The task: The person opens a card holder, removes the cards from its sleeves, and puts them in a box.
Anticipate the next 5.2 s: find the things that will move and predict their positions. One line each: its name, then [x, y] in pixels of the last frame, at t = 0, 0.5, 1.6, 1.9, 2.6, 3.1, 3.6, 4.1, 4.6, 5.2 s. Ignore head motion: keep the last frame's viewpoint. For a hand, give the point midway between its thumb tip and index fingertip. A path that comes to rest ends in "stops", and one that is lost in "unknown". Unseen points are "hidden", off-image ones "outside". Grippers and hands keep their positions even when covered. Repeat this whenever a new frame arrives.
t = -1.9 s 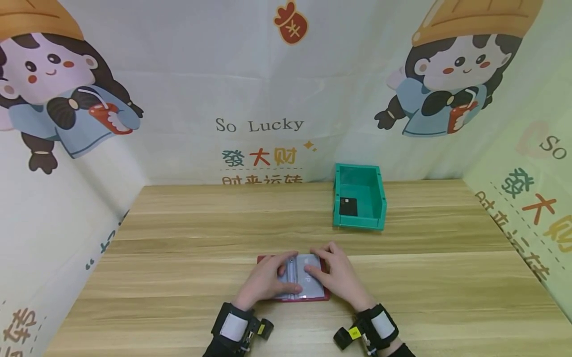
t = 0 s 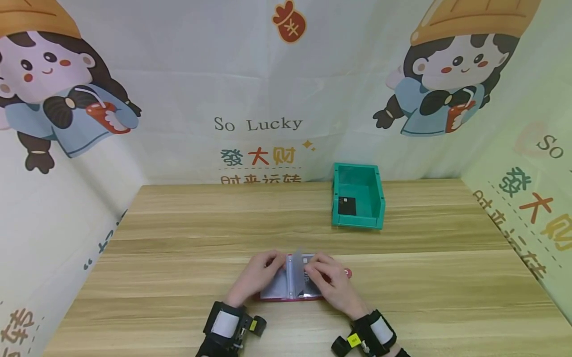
black VIP card: [307, 275] [307, 275] [307, 275] [307, 275] [306, 275] [305, 275] [304, 275] [297, 275] [292, 275] [285, 271]

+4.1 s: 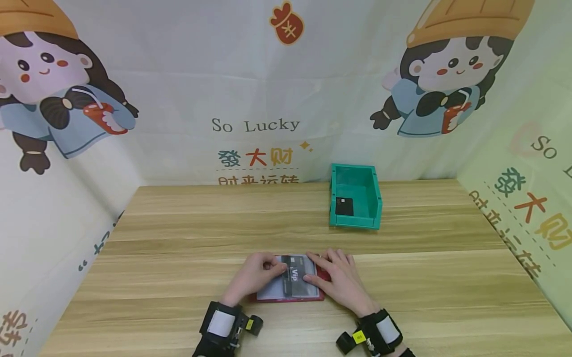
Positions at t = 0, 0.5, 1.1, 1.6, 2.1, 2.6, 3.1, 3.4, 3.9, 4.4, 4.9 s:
black VIP card: [295, 276] [290, 276] [283, 272] [287, 269] [298, 270] [301, 270] [303, 269] [306, 264] [318, 244] [331, 221] [340, 206]
left hand: [278, 263] [274, 263] [269, 257] [272, 256] [282, 257] [286, 256] [282, 251] [286, 254] stops
right hand: [298, 259] [299, 259] [299, 260] [299, 259] [300, 261] [300, 265] [302, 264] [304, 261] [315, 244] [328, 223] [335, 207]

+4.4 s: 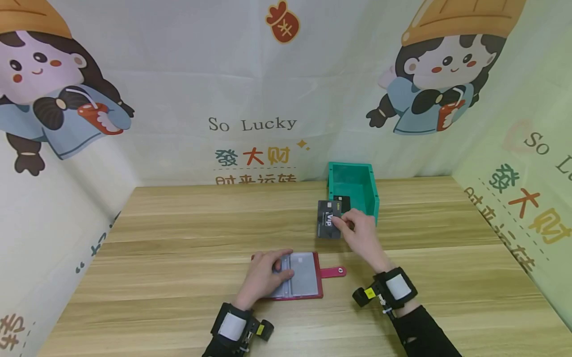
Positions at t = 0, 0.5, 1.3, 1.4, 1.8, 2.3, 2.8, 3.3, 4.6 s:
black VIP card: [329, 219] [337, 204] [343, 188] [343, 188] [344, 191] [341, 197] [341, 201] stops
right hand: [326, 221] [333, 205] [340, 191] [341, 190] [341, 191] [334, 193] [334, 198] [338, 200] [315, 220]

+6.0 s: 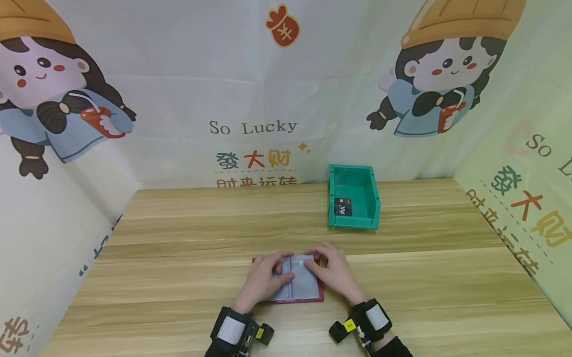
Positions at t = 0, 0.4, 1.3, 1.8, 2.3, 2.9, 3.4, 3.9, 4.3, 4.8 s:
plain black chip card: hidden hidden [304, 277] [304, 277] [304, 277] [302, 278] [300, 278] [300, 278] [295, 277] [291, 277]
left hand: [286, 259] [285, 257] [285, 252] [276, 256] [264, 253] [280, 263] [283, 264] [282, 265] [279, 264] [275, 263]
right hand: [297, 252] [300, 251] [295, 263] [287, 270] [300, 260] stops

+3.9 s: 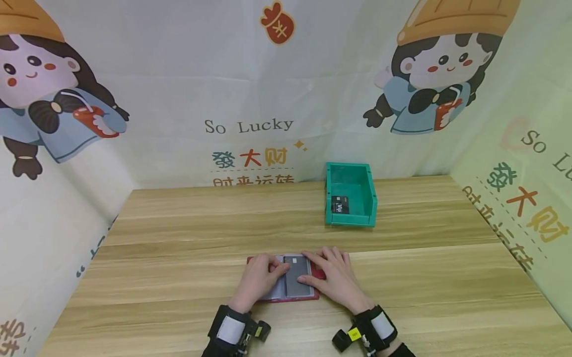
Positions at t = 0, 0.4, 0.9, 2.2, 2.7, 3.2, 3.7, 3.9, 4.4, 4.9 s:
plain black chip card: [298, 277] [293, 276] [288, 276] [273, 263] [270, 255] [276, 251] [290, 262] [293, 262] [303, 252] [315, 228]
left hand: [279, 264] [276, 263] [272, 262] [259, 252] [255, 247] [260, 249] [274, 254] [276, 255] [282, 258] [284, 259]
right hand: [293, 260] [294, 260] [294, 260] [294, 259] [294, 260] [294, 259] [296, 257] [295, 259] [303, 252] [315, 230]

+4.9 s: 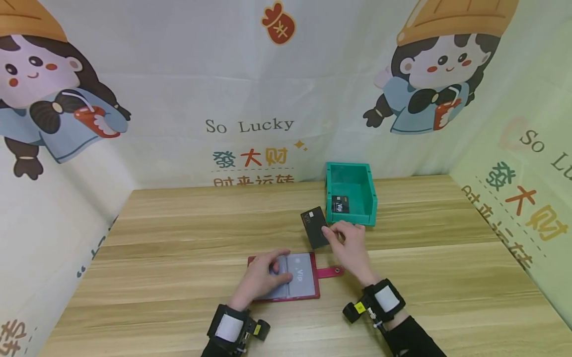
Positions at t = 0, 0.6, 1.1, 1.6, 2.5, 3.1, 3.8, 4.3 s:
plain black chip card: [316, 227] [334, 198] [341, 185] [342, 188] [339, 200] stops
right hand: [315, 229] [332, 203] [339, 190] [339, 193] [335, 202] [336, 200] [325, 203] [300, 238]

